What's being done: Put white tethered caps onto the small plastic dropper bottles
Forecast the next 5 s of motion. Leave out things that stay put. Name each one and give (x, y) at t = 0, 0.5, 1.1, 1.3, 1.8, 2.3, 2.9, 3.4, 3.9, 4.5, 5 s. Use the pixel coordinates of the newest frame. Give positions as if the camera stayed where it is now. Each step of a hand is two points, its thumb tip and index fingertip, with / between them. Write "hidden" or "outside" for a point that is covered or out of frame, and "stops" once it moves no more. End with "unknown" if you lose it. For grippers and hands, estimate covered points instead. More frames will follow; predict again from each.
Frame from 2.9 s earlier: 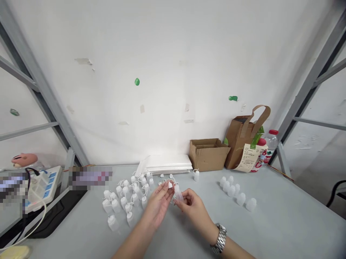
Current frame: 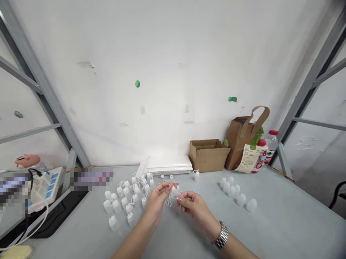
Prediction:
small translucent dropper bottle: (178, 196) (181, 195) (183, 188) (183, 187) (183, 189) (181, 191) (181, 192) (182, 191) (182, 192) (181, 190) (183, 188)
left hand: (172, 185)/(173, 185) (176, 188)/(177, 189) (179, 194)/(182, 194) (177, 190)/(181, 188) (179, 193)/(180, 198) (175, 186)/(176, 187) (174, 186)/(175, 186) (174, 189)/(177, 188) (177, 189)/(176, 183) (168, 187)/(167, 182) (170, 186)/(168, 186)
right hand: (178, 196)/(178, 200) (179, 195)/(177, 197) (189, 183)/(186, 192) (190, 182)/(185, 194) (189, 185)/(190, 196) (184, 189)/(186, 200) (181, 191)/(180, 191) (184, 184)/(182, 200) (184, 186)/(185, 198) (186, 185)/(184, 197) (188, 184)/(187, 194)

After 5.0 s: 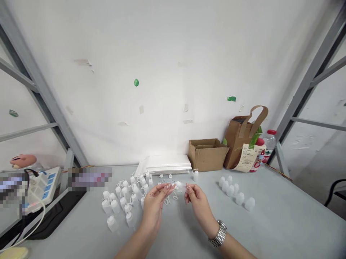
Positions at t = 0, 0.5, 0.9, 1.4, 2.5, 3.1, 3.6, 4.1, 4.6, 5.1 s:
small translucent dropper bottle: (182, 188) (184, 189) (184, 189) (182, 191) (183, 188) (177, 194) (177, 194) (179, 194) (179, 199) (203, 178)
white tethered cap: (177, 185) (178, 185) (178, 185) (176, 188) (177, 186) (172, 190) (172, 189) (174, 189) (192, 180) (203, 174)
left hand: (169, 186)/(167, 185) (169, 186)/(166, 186) (168, 185)/(167, 185) (175, 189)/(178, 199) (171, 186)/(174, 190) (165, 183)/(169, 176) (165, 183)/(170, 177) (165, 180)/(173, 177) (179, 190)/(183, 185) (170, 191)/(172, 186)
right hand: (187, 183)/(186, 193) (186, 182)/(186, 190) (186, 183)/(185, 190) (186, 186)/(182, 199) (188, 183)/(186, 193) (184, 192)/(180, 192) (183, 193)/(180, 192) (183, 190)/(180, 192) (175, 203)/(174, 199) (201, 179)/(202, 181)

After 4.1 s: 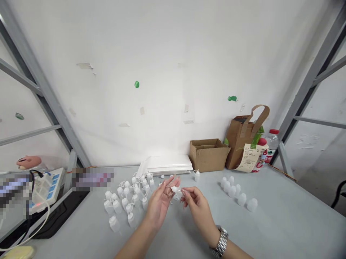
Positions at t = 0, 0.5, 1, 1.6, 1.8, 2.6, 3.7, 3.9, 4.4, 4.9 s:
small translucent dropper bottle: (179, 194) (179, 200) (204, 179) stops
white tethered cap: (174, 189) (192, 181) (204, 175) stops
small translucent dropper bottle: (224, 183) (224, 183) (224, 183) (224, 183) (223, 184) (187, 196) (183, 193) (183, 196) stops
left hand: (166, 181)/(174, 177) (180, 191)/(184, 185) (171, 191)/(173, 186) (173, 199)/(178, 195) (174, 197)/(178, 197) (174, 186)/(172, 192) (177, 189)/(175, 186) (176, 189)/(175, 183) (178, 191)/(180, 185) (180, 192)/(181, 185)
right hand: (184, 191)/(181, 193) (176, 204)/(175, 199) (202, 180)/(203, 182) (223, 174)/(227, 174) (222, 177)/(224, 180) (183, 196)/(186, 199) (182, 197)/(184, 200) (183, 199)/(182, 200) (183, 198)/(182, 200) (180, 199)/(182, 203)

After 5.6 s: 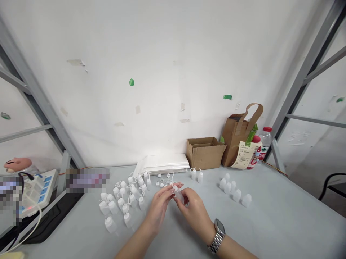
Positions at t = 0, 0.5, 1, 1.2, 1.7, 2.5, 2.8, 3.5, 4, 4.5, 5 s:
left hand: (174, 190)/(179, 183) (175, 193)/(182, 189) (177, 193)/(181, 185) (176, 193)/(180, 183) (174, 192)/(180, 185) (175, 191)/(182, 187) (173, 191)/(182, 188) (173, 190)/(183, 188) (174, 186)/(180, 185) (175, 187)/(183, 190) (173, 184)/(181, 187)
right hand: (178, 197)/(180, 201) (176, 200)/(177, 203) (178, 198)/(177, 196) (179, 196)/(180, 199) (176, 198)/(180, 202) (170, 200)/(181, 204) (170, 200)/(179, 204) (175, 198)/(179, 207) (173, 202)/(177, 206) (176, 198)/(179, 207) (177, 199)/(173, 204)

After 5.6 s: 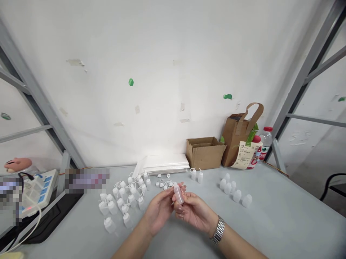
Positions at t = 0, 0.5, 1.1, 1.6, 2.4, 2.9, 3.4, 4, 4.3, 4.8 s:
small translucent dropper bottle: (179, 196) (176, 198) (176, 199) (175, 201) (186, 181) (182, 187) (179, 189) (178, 190) (178, 189) (173, 195)
white tethered cap: (176, 186) (173, 188) (173, 190) (172, 191) (185, 174) (180, 180) (177, 182) (176, 183) (176, 183) (169, 187)
left hand: (173, 189)/(182, 185) (171, 189)/(181, 189) (171, 191)/(180, 190) (171, 193)/(177, 192) (163, 191)/(166, 183) (161, 192)/(168, 186) (160, 192)/(166, 189) (161, 194)/(167, 192) (165, 191)/(169, 191) (166, 184)/(167, 180)
right hand: (181, 194)/(174, 200) (178, 197)/(172, 204) (178, 197)/(172, 205) (178, 199)/(171, 208) (181, 185)/(185, 189) (178, 189)/(180, 193) (174, 193)/(179, 196) (173, 194)/(179, 197) (173, 193)/(178, 195) (172, 198)/(171, 205)

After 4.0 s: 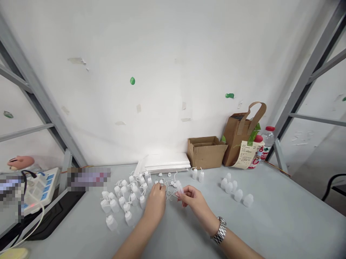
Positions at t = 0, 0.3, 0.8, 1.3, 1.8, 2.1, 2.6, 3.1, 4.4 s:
small translucent dropper bottle: (180, 189) (180, 188) (174, 194) (174, 193) (174, 193) (176, 194) (177, 195) (174, 193) (176, 192)
white tethered cap: (177, 182) (177, 182) (171, 186) (172, 186) (172, 187) (172, 188) (173, 189) (170, 187) (172, 187)
white cap tether strap: hidden (166, 190) (164, 185) (165, 183) (165, 183) (163, 186) (163, 187) (167, 193) (167, 194)
left hand: (162, 192)/(168, 191) (166, 190)/(170, 190) (168, 183)/(169, 179) (166, 183)/(165, 180) (171, 184)/(170, 183) (172, 186)/(172, 184) (171, 186)/(172, 183) (169, 182)/(169, 179) (170, 183)/(170, 182)
right hand: (175, 193)/(180, 196) (175, 192)/(179, 194) (173, 196)/(173, 204) (175, 194)/(172, 202) (175, 196)/(175, 204) (174, 197)/(177, 202) (175, 197)/(176, 202) (175, 194)/(176, 194) (181, 188)/(174, 203)

